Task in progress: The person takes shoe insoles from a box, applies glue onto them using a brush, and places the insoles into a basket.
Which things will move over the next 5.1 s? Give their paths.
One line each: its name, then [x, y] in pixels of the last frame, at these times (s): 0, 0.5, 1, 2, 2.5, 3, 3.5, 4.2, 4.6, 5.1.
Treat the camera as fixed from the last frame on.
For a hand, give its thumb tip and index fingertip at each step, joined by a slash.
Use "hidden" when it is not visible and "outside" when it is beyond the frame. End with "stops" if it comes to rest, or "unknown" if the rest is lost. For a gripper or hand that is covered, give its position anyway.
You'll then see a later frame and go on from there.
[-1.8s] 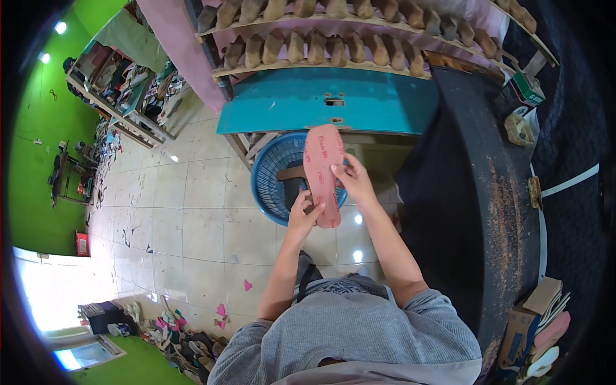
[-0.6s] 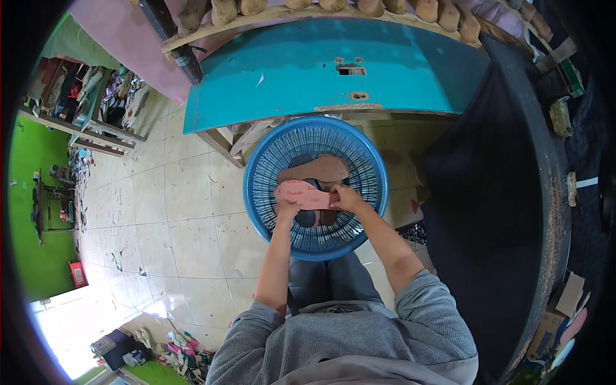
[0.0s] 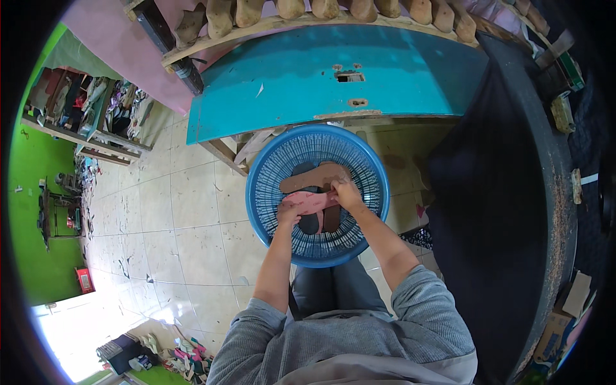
pink insole: [310, 202] [332, 198] [332, 198] [332, 198] [332, 198] [332, 198] [332, 198] [332, 198] [332, 198] hidden
brown insole with a white side: hidden hidden hidden hidden hidden hidden hidden hidden [590, 226] [583, 203]
left hand: [297, 203]/[291, 205] [286, 208]/[285, 208] [415, 201]/[410, 195] [551, 343]/[551, 340] unknown
right hand: [334, 195]/[333, 187] [362, 200]/[364, 197] [488, 258]/[495, 255] unknown

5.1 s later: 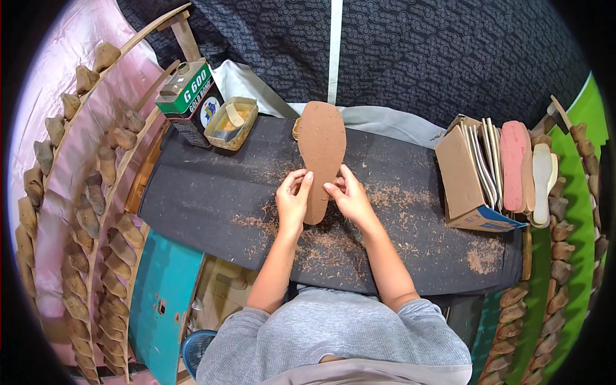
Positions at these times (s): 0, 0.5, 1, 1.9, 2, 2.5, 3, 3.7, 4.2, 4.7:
brown insole with a white side: [321, 161] [308, 158] [293, 152] [278, 162] [276, 163] [282, 162] [294, 163] [307, 165] [304, 160] [287, 146]
glue brush with red handle: [331, 139] [331, 139] [331, 139] [330, 140] [327, 139] [335, 119] [310, 158] [323, 147] [316, 170] [315, 188]
left hand: [308, 173]/[308, 171] [293, 164]/[303, 159] [283, 164]/[292, 160] [267, 172]/[273, 158] [265, 173]/[271, 158] [269, 172]/[286, 163] [280, 168]/[295, 159] [292, 170]/[307, 160] [291, 165]/[303, 155] [276, 155]/[290, 142]
right hand: [325, 184]/[330, 167] [313, 186]/[319, 161] [307, 203]/[310, 166] [327, 147]/[332, 135] [324, 144]/[326, 133] [339, 128]/[337, 113] [313, 169]/[308, 147] [322, 167]/[318, 148] [320, 187]/[316, 170] [319, 206]/[314, 188]

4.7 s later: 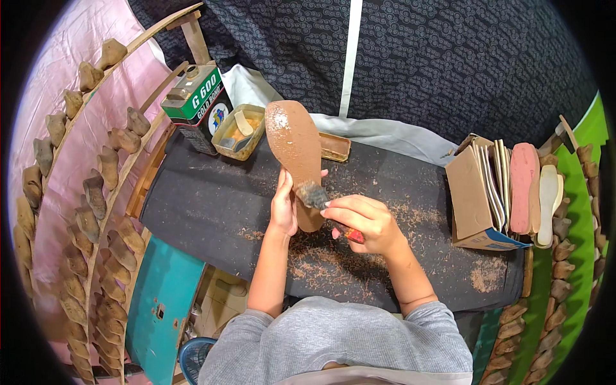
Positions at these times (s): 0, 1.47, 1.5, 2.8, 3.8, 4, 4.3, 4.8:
brown insole with a white side: [299, 162] [260, 152] [258, 152] [273, 156] [312, 177] [297, 173] [282, 177] [283, 187]
glue brush with red handle: [330, 211] [326, 232] [328, 232] [331, 224] [340, 177] [333, 206] [354, 163] [338, 150]
left hand: [288, 171]/[302, 157] [251, 161]/[262, 142] [248, 161]/[259, 141] [262, 165]/[276, 149] [293, 185]/[303, 168] [280, 180]/[287, 164] [269, 187]/[276, 172] [267, 198]/[283, 186]
right hand: [332, 228]/[329, 211] [330, 249]/[326, 234] [331, 250]/[327, 235] [334, 242]/[331, 225] [344, 198]/[341, 181] [339, 223]/[333, 208] [362, 177]/[354, 162] [344, 156]/[339, 146]

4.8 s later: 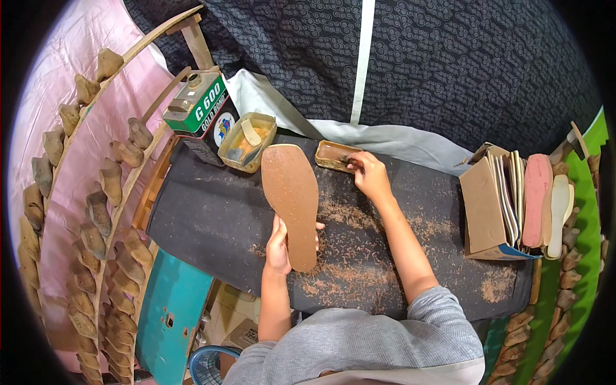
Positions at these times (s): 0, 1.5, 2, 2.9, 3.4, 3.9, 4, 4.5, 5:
brown insole with a white side: [295, 204] [296, 201] [299, 200] [299, 194] [287, 188] [276, 181] [270, 178] [263, 171] [261, 172]
glue brush with red handle: [351, 162] [336, 191] [333, 209] [350, 189] [340, 196] [327, 212] [331, 223] [332, 241] [341, 248]
left hand: [278, 216]/[294, 202] [277, 214]/[301, 204] [278, 212]/[303, 202] [278, 207]/[304, 200] [274, 203]/[298, 190] [255, 197]/[282, 179] [254, 194]/[279, 175] [245, 188]/[279, 172] [242, 185]/[283, 171]
right hand: [357, 167]/[352, 157] [335, 212]/[336, 193] [335, 229]/[332, 213] [350, 207]/[350, 190] [343, 218]/[339, 201] [329, 233]/[327, 214] [331, 241]/[328, 224] [334, 256]/[330, 241] [344, 265]/[342, 250]

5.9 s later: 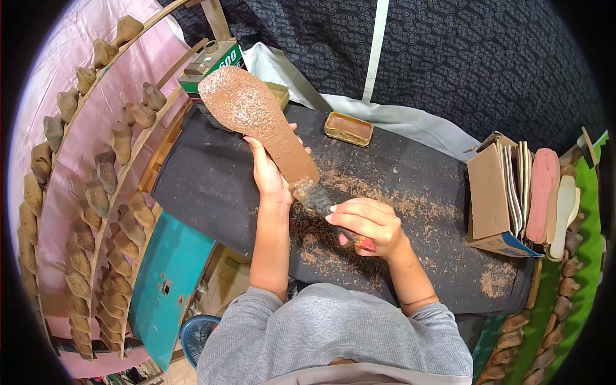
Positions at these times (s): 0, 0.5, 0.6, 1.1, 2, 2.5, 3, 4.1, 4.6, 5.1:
brown insole with a white side: [262, 126] [264, 126] [257, 128] [257, 136] [309, 153] [335, 167] [343, 208] [233, 377] [204, 381] [234, 349]
glue brush with red handle: [332, 214] [352, 207] [362, 199] [378, 152] [361, 137] stops
left hand: [244, 138]/[283, 122] [245, 137]/[279, 119] [241, 140]/[275, 121] [240, 149]/[272, 132] [290, 160]/[323, 160] [315, 173]/[331, 162] [342, 247]/[311, 213] outside outside [239, 367]/[226, 354]
right hand: [337, 232]/[334, 216] [354, 224]/[353, 207] [358, 219]/[359, 201] [381, 161]/[374, 147] [365, 145]/[370, 126] [354, 166]/[355, 149] [364, 214]/[363, 185] [245, 383]/[233, 365] [201, 380]/[195, 364] [231, 337]/[227, 333]

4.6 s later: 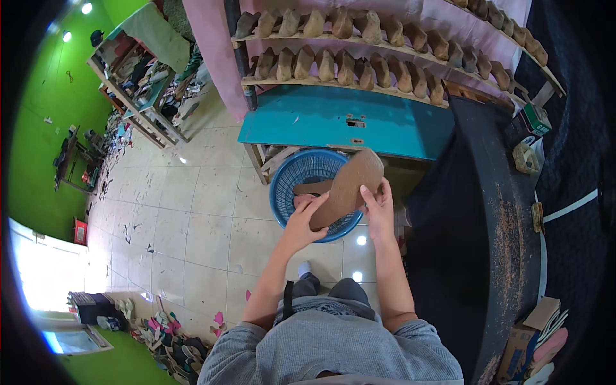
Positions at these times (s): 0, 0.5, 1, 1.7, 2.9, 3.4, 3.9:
brown insole with a white side: [348, 190] [327, 209] [323, 218] [321, 215] [321, 215] hidden hidden
left hand: [325, 230]/[326, 191] [303, 221]/[317, 203] [305, 219]/[313, 212] [307, 210]/[303, 200] [459, 276]/[463, 271] [496, 323]/[497, 322] [529, 343]/[531, 342]
right hand: [363, 187]/[372, 175] [346, 202]/[349, 197] [336, 212]/[341, 208] [338, 204]/[340, 201] [470, 316]/[472, 319] [488, 355]/[489, 358] [528, 357]/[532, 360]

